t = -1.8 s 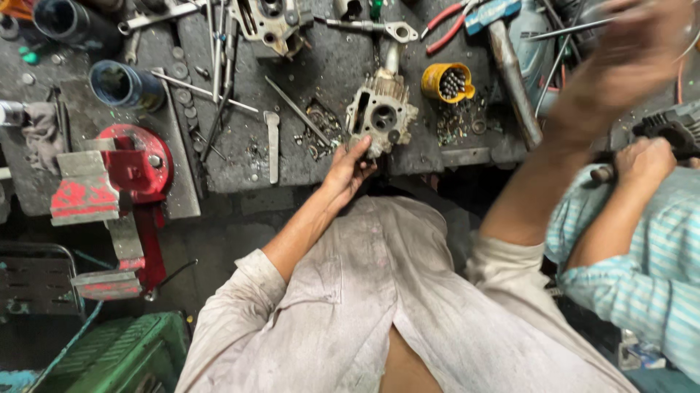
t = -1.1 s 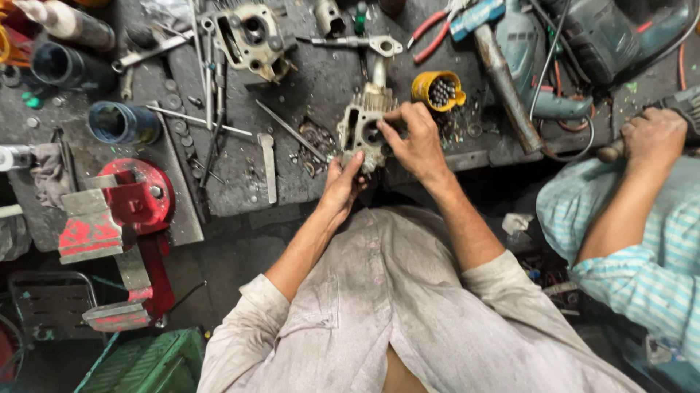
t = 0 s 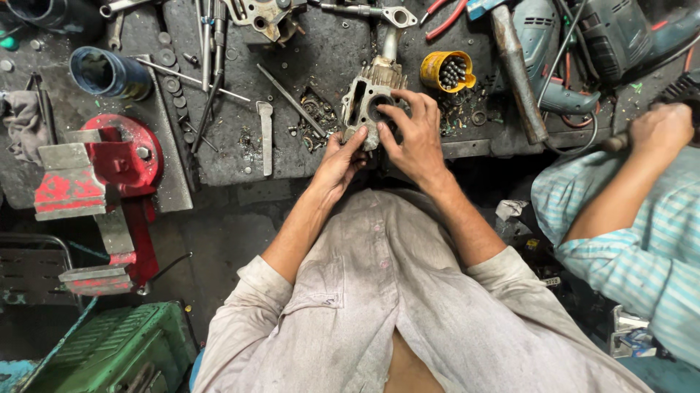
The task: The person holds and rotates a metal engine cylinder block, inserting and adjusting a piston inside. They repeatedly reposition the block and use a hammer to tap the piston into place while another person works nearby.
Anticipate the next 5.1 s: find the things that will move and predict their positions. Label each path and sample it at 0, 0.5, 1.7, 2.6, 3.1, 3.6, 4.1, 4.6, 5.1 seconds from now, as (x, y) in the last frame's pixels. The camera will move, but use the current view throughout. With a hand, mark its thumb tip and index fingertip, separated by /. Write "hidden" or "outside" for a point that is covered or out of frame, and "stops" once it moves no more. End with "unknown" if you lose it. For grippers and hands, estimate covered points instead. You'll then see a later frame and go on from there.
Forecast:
blue plastic jar: (108, 74) (108, 74) (108, 74) (108, 74) (108, 74) (118, 74) outside outside outside
left hand: (362, 131)/(355, 133) (362, 130)/(356, 132) (364, 131)/(359, 131) (231, 162)/(242, 169) (36, 74)/(31, 73) (136, 112)/(74, 29) (3, 53)/outside outside outside

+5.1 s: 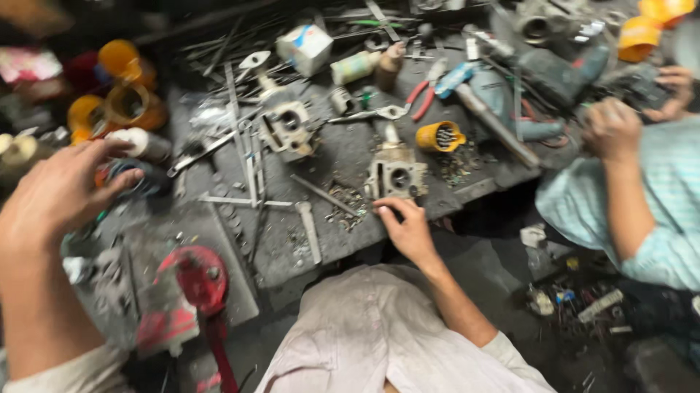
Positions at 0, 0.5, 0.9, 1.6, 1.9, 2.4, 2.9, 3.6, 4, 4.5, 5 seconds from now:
slim tapered metal file: (325, 195) (325, 195) (325, 195) (325, 195) (324, 197) (338, 21) hidden hidden hidden hidden hidden
flat metal strip with wide end: (310, 230) (310, 230) (310, 230) hidden hidden hidden hidden (308, 221) (271, 187) (216, 81) (217, 79)
thin black rod tool: (258, 231) (258, 231) (258, 231) (258, 231) (258, 231) (258, 231) (258, 231) (258, 231) (258, 231) (258, 231) (296, 209)
left hand: (138, 179)/(119, 151) (332, 127)/(338, 116) (381, 115)/(383, 108) (325, 191)/(310, 208) (322, 186)/(313, 200) (338, 8)/(342, 25) (370, 74)/(366, 62) (321, 235)/(302, 238) (269, 186)/(273, 195) (209, 87)/(194, 73) (309, 228)/(294, 224)
right hand: (382, 209)/(378, 203) (416, 212)/(410, 204) (485, 198)/(479, 191) (421, 170)/(412, 167) (416, 192)/(405, 191) (488, 187)/(481, 182) (488, 208)/(482, 202) (375, 179)/(369, 178) (390, 223)/(386, 223) (441, 223)/(438, 223) (397, 219)/(392, 219)

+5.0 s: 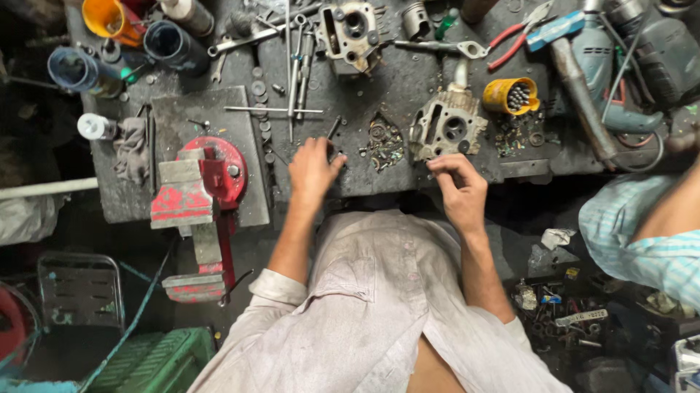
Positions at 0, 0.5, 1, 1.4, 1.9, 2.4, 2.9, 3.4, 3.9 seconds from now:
thin black rod tool: (331, 131) (298, 124) hidden hidden hidden hidden hidden hidden hidden
small engine valve: hidden hidden hidden hidden (467, 146) (467, 146) (468, 145) (495, 144) (498, 158)
left hand: (340, 154)/(326, 145) (311, 134)/(300, 129) outside outside (452, 64)/(449, 55) (480, 40)/(483, 59) (427, 92)/(432, 84) (445, 65)/(441, 59) (421, 71)/(417, 65)
right hand: (438, 170)/(434, 168) (396, 180)/(390, 181) (436, 190)/(431, 188) (463, 186)/(459, 180) (494, 168)/(490, 159) (537, 181)/(534, 168) (477, 162)/(484, 134) (507, 151)/(510, 136) (511, 163)/(512, 150)

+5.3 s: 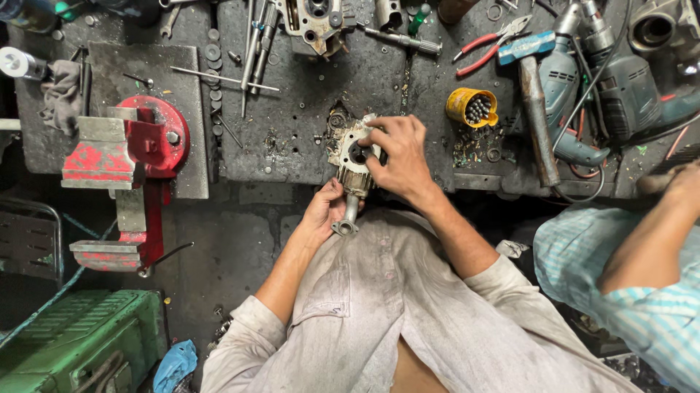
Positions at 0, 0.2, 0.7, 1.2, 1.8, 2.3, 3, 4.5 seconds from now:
metal engine cylinder head with intake pipe: (361, 155) (360, 153) (360, 153) (359, 153) (358, 151) (357, 151) (360, 152) (409, 149)
left hand: (342, 179)/(349, 176) (341, 180)/(350, 175) (341, 180)/(349, 177) (341, 181)/(346, 177) (342, 181)/(347, 177) (343, 181)/(347, 178) (342, 182)/(348, 178) (379, 163)/(375, 163)
right hand: (370, 157)/(366, 145) (365, 166)/(364, 154) (365, 164)/(366, 156) (361, 163)/(367, 150) (363, 160)/(367, 150) (361, 160)/(366, 148) (365, 135)/(376, 108) (421, 158)/(425, 147)

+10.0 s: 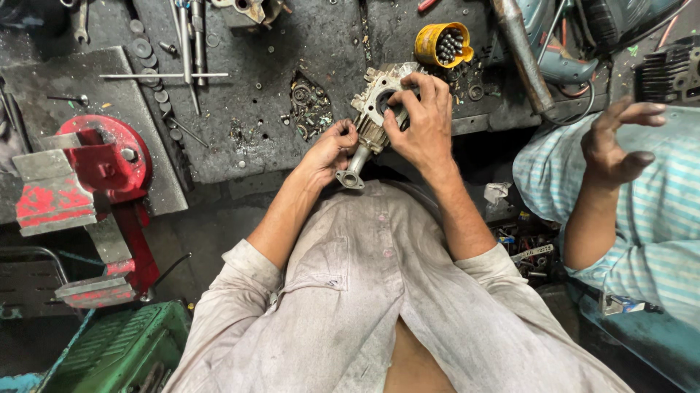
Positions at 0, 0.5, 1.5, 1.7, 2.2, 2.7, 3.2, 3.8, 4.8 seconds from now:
small engine valve: hidden hidden hidden (366, 115) (357, 145) (349, 172) hidden hidden hidden
left hand: (359, 134)/(353, 130) (358, 131)/(355, 131) (362, 128)/(361, 123) (343, 131)/(343, 116) (144, 80)/(129, 82) (80, 73)/(63, 78) (319, 125)/(306, 94) (385, 143)/(382, 122) (375, 272)/(358, 263)
right hand: (388, 115)/(395, 104) (387, 115)/(394, 104) (432, 65)/(441, 50) (378, 115)/(376, 93) (325, 136)/(318, 119) (327, 166)/(322, 157) (347, 172)/(341, 160) (429, 166)/(421, 155) (405, 211)/(394, 198)

